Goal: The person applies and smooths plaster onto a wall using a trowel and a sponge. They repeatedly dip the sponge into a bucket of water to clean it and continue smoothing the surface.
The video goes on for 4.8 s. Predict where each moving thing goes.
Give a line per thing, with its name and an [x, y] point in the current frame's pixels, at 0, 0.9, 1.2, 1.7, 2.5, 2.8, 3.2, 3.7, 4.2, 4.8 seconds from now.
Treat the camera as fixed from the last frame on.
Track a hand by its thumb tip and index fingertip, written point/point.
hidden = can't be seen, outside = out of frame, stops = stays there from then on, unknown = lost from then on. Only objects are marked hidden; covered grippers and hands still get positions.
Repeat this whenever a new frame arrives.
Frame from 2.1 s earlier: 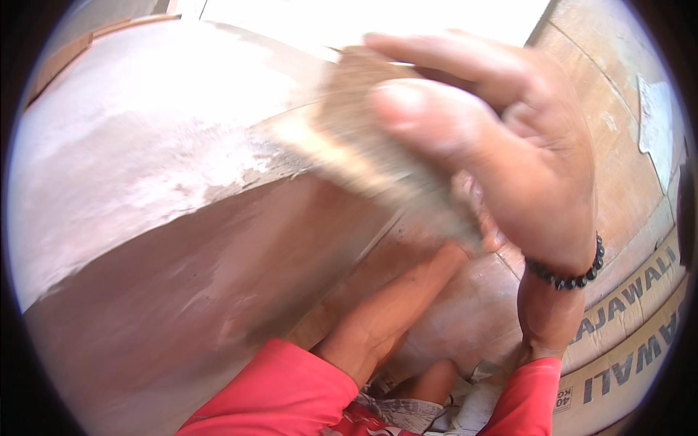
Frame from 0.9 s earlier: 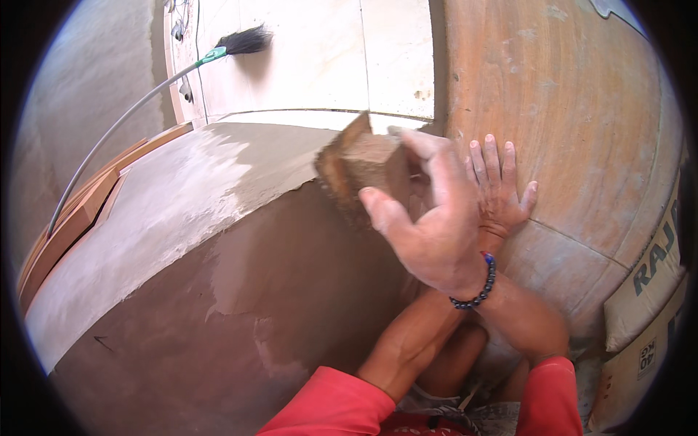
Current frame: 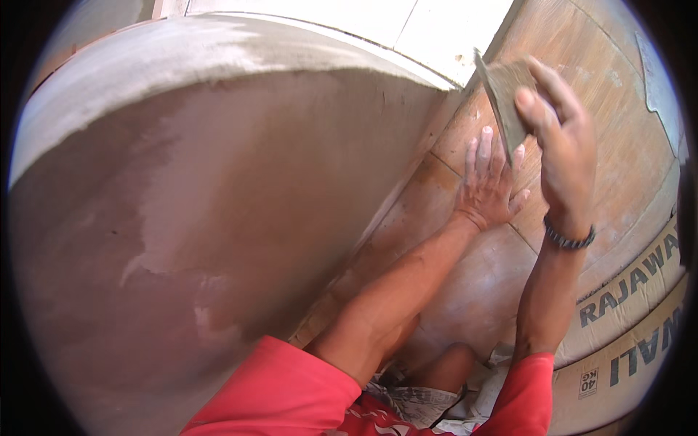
small wooden plastering float with block handle: [506, 100] [87, 261] [525, 87] [351, 208] [474, 116] [403, 156] [393, 137] [435, 115] [486, 113] [369, 196]
right hand: [521, 92]/[521, 63] [422, 95]/outside [529, 106]/[543, 52] [360, 221]/[389, 154] [481, 127]/[498, 101] [415, 171]/[440, 136] [400, 173]/[428, 126] [440, 138]/[466, 107] [492, 131]/[505, 103] [376, 209]/[400, 179]

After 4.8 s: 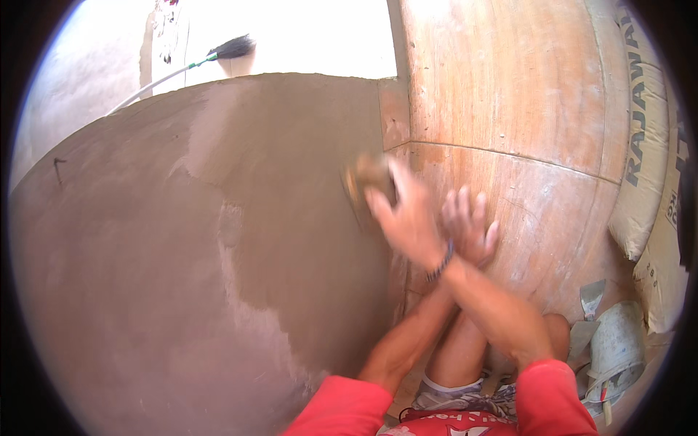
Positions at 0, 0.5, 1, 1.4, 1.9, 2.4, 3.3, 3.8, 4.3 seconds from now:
small wooden plastering float with block handle: [368, 187] [289, 77] [248, 284] [306, 241] [460, 344] [613, 396] [626, 331] [624, 355] [636, 358]
left hand: [497, 221]/[482, 191] [484, 241]/[465, 216] [481, 238]/[461, 213] [485, 242]/[463, 217] [469, 230]/[452, 208] [436, 265]/[434, 261] [401, 356]/[398, 346] [386, 384]/[383, 372] outside
right hand: [377, 193]/[386, 164] [300, 76]/[314, 60] [275, 267]/[259, 230] [305, 272]/[303, 236] [487, 340]/[471, 296] [604, 407]/[630, 386] [635, 331]/[642, 324] [634, 354]/[648, 340] [637, 369]/[644, 351]

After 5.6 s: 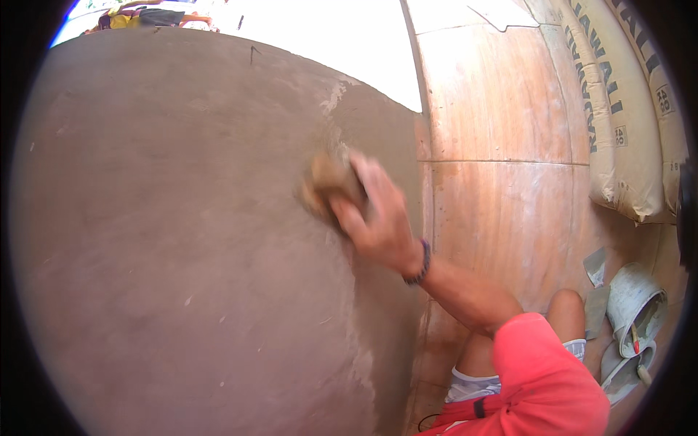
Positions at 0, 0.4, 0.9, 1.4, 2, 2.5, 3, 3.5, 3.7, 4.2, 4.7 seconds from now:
small wooden plastering float with block handle: [330, 187] [362, 187] [369, 97] [357, 222] [316, 280] [388, 118] [346, 245] [388, 148] [359, 288] [458, 304] [657, 332]
right hand: [356, 173]/[370, 133] [365, 178]/[375, 138] [366, 115]/[381, 86] [369, 209]/[375, 172] [347, 267]/[341, 231] [383, 129]/[395, 111] [363, 234]/[365, 199] [375, 168]/[385, 140] [364, 265]/[368, 235] [462, 318]/[472, 286] unknown

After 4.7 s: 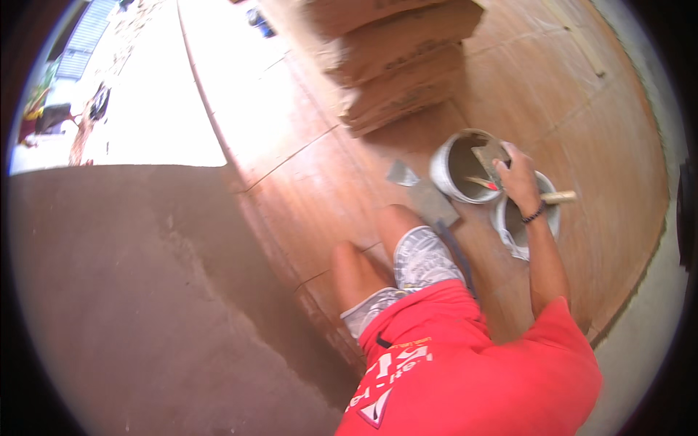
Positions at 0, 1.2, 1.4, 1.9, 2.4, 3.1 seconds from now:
small wooden plastering float with block handle: [492, 159] [479, 161] [494, 158] [270, 204] [184, 256] [217, 215]
right hand: [499, 164]/[505, 145] [486, 158]/[484, 141] [501, 159]/[500, 142] [267, 202]/[265, 185] [194, 252]/[185, 238] [215, 219]/[215, 204]

